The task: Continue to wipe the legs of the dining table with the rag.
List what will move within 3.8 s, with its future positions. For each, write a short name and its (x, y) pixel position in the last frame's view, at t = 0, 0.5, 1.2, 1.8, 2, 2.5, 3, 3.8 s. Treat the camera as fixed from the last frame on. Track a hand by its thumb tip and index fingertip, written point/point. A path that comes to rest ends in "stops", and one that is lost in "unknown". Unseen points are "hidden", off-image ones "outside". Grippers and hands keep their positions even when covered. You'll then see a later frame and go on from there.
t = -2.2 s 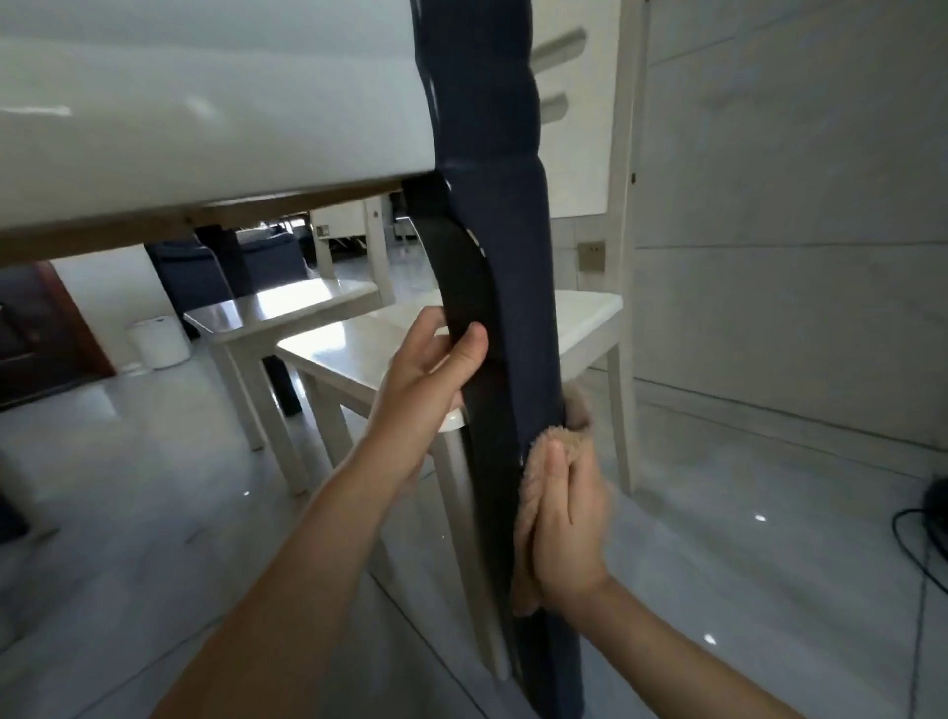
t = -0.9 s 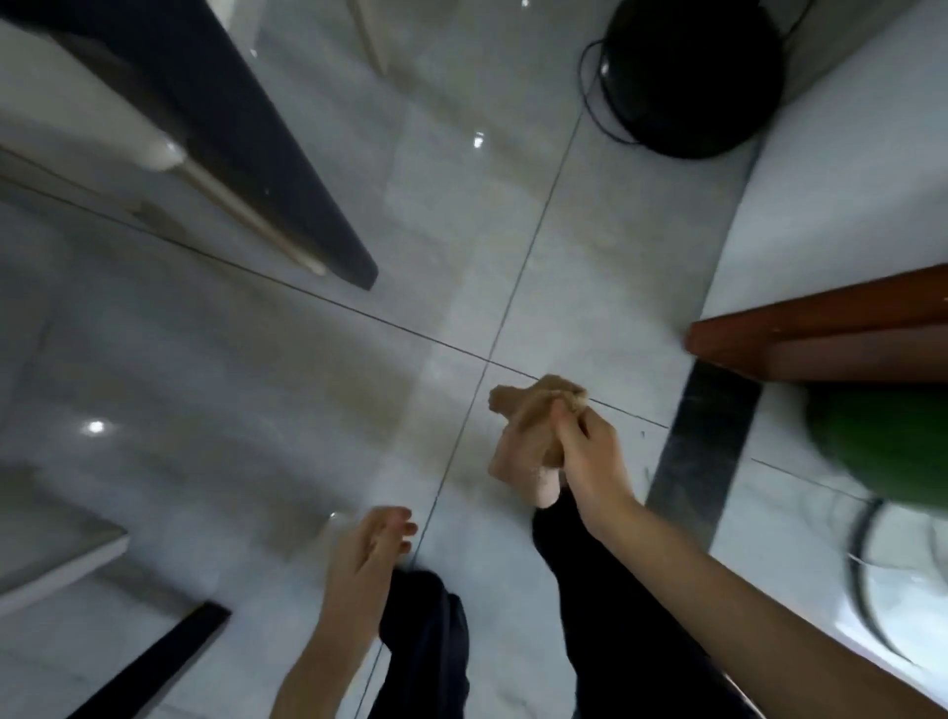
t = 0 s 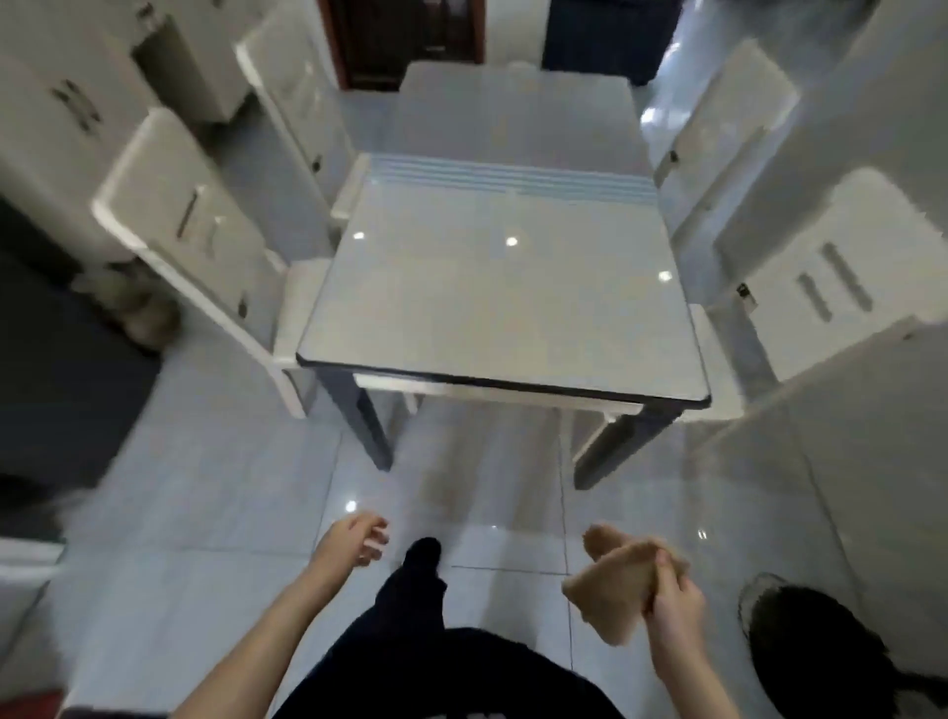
beige rag: (616, 581) (409, 578) (335, 511) (319, 440) (316, 481) (352, 475) (376, 444) (355, 420)
left hand: (388, 523)/(387, 538) outside (74, 541)/(83, 553) (187, 381)/(188, 396) (221, 383)/(217, 390) (316, 390)/(328, 387) (334, 416)/(347, 403) (344, 406)/(337, 406)
right hand: (656, 554)/(639, 566) (424, 532)/(413, 541) (357, 478)/(344, 486) (346, 415)/(349, 428) (348, 479)/(348, 475) (375, 478)/(377, 472) (391, 435)/(381, 433) (345, 417)/(346, 409)

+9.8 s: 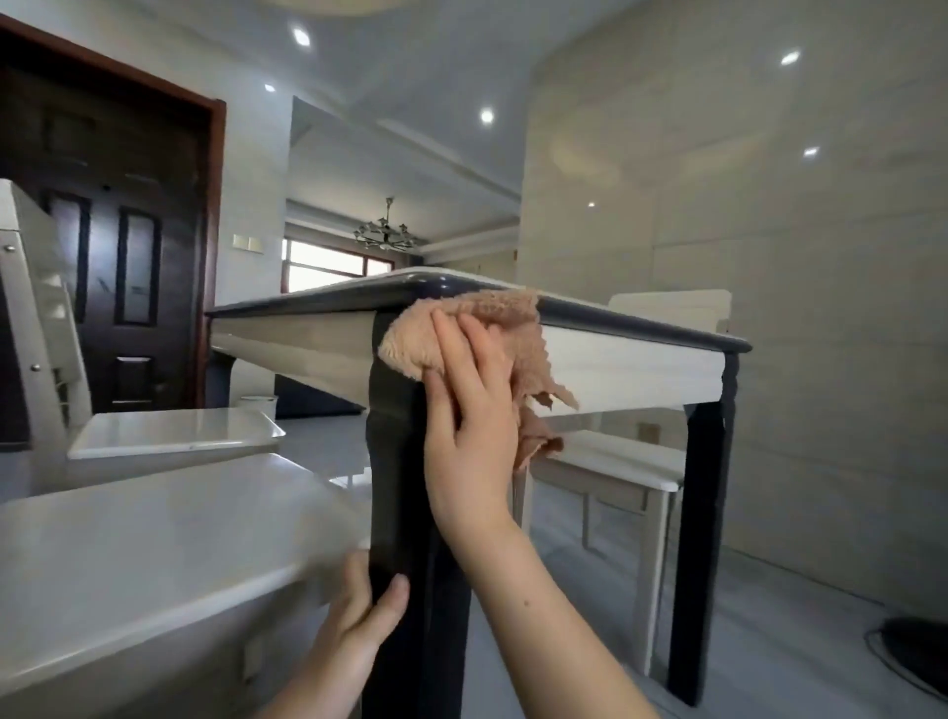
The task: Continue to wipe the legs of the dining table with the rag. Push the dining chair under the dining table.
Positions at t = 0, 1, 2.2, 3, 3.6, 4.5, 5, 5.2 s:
beige rag: (489, 348) outside hidden outside (442, 163) (450, 273) stops
right hand: (440, 367)/(445, 308) outside unknown

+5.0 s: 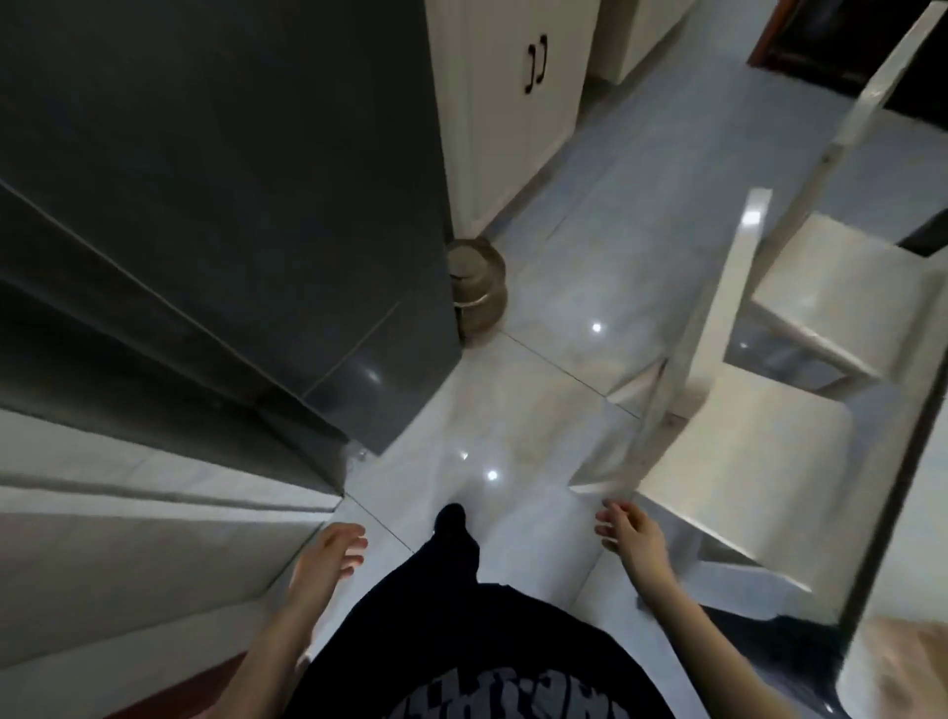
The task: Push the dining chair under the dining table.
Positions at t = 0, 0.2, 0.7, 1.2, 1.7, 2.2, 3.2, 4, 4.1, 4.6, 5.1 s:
white dining chair: (718, 415) (718, 415) (718, 415) (697, 424) (689, 429) (728, 419) (819, 448) (840, 454) (834, 455) (837, 433) (837, 433)
left hand: (354, 538)/(365, 543) (322, 451)/(334, 453) (523, 243)/(534, 244) (766, 228)/(779, 224) (753, 244)/(745, 233) (865, 219)/(839, 212) outside outside outside outside (869, 77)/(889, 88)
right hand: (612, 508)/(599, 510) (592, 467)/(580, 470) (742, 440)/(740, 424) (765, 306)/(772, 315) (735, 352)/(687, 352) (807, 327)/(763, 316) outside/(935, 395) outside outside outside (883, 133)/(892, 128)

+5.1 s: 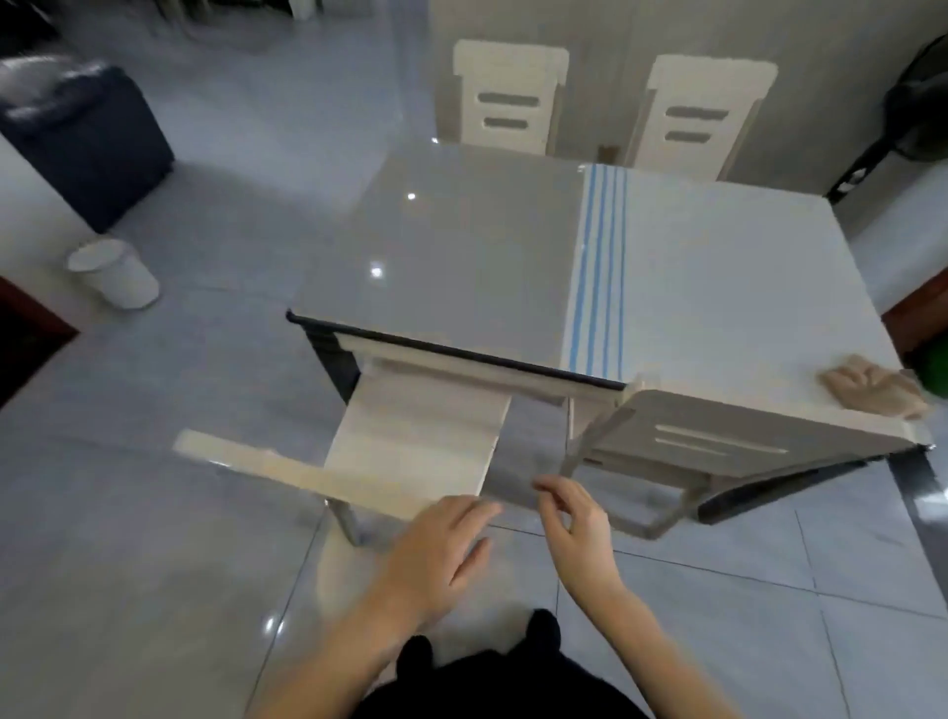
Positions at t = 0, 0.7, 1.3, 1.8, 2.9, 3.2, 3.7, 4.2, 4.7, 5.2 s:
white dining chair: (393, 460) (389, 463) (423, 431) (437, 411) (451, 395) (456, 389) (466, 381) stops
left hand: (489, 538)/(499, 508) (242, 425)/(227, 459) (292, 357)/(283, 386) (312, 307)/(302, 332) (351, 282)/(341, 298) (348, 282)/(333, 299) (227, 312)/(234, 313) (4, 518)/(20, 518) outside (61, 254)/(66, 257)
right hand: (543, 496)/(530, 487) (381, 467)/(400, 509) (430, 391)/(440, 420) (441, 340)/(440, 364) (457, 298)/(471, 330) (459, 299)/(465, 329) (328, 325)/(312, 330) (234, 370)/(228, 381) (207, 317)/(195, 321) (238, 242)/(231, 246)

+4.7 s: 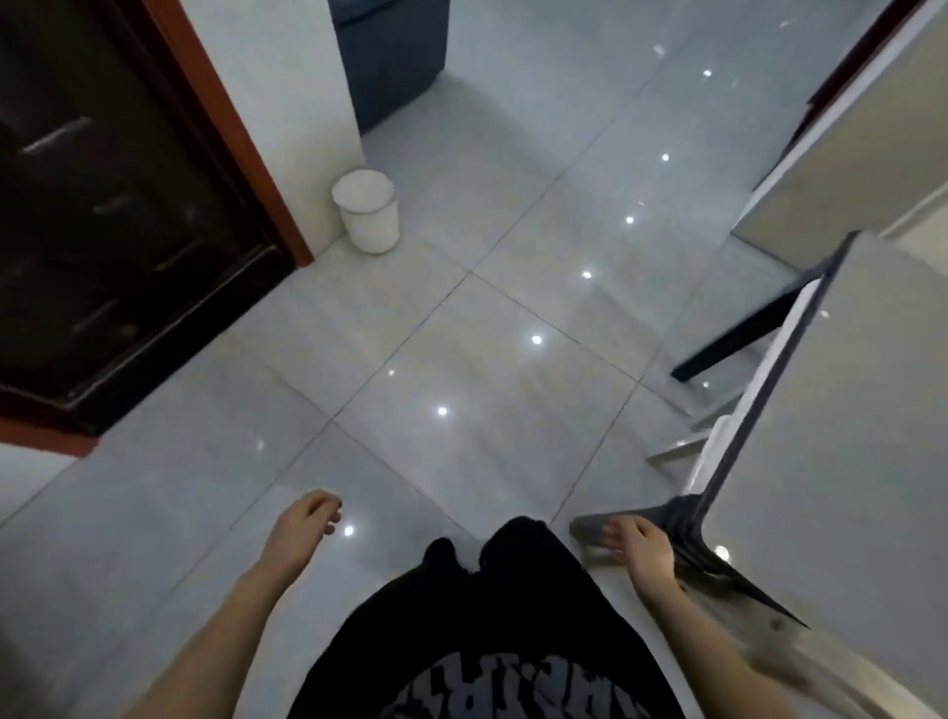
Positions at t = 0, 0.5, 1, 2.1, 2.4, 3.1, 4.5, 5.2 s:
white dining chair: (711, 433) (711, 433) (711, 433) (711, 433) (711, 433) (711, 433) outside outside
left hand: (332, 508)/(344, 515) (432, 314)/(437, 322) (453, 183)/(458, 189) (592, 23)/(596, 29) outside (786, 5)/(788, 8) outside outside
right hand: (614, 525)/(601, 531) (636, 370)/(626, 373) (651, 214)/(642, 215) (746, 67)/(741, 61) (759, 55)/(755, 50) (805, 86)/(801, 83) outside outside

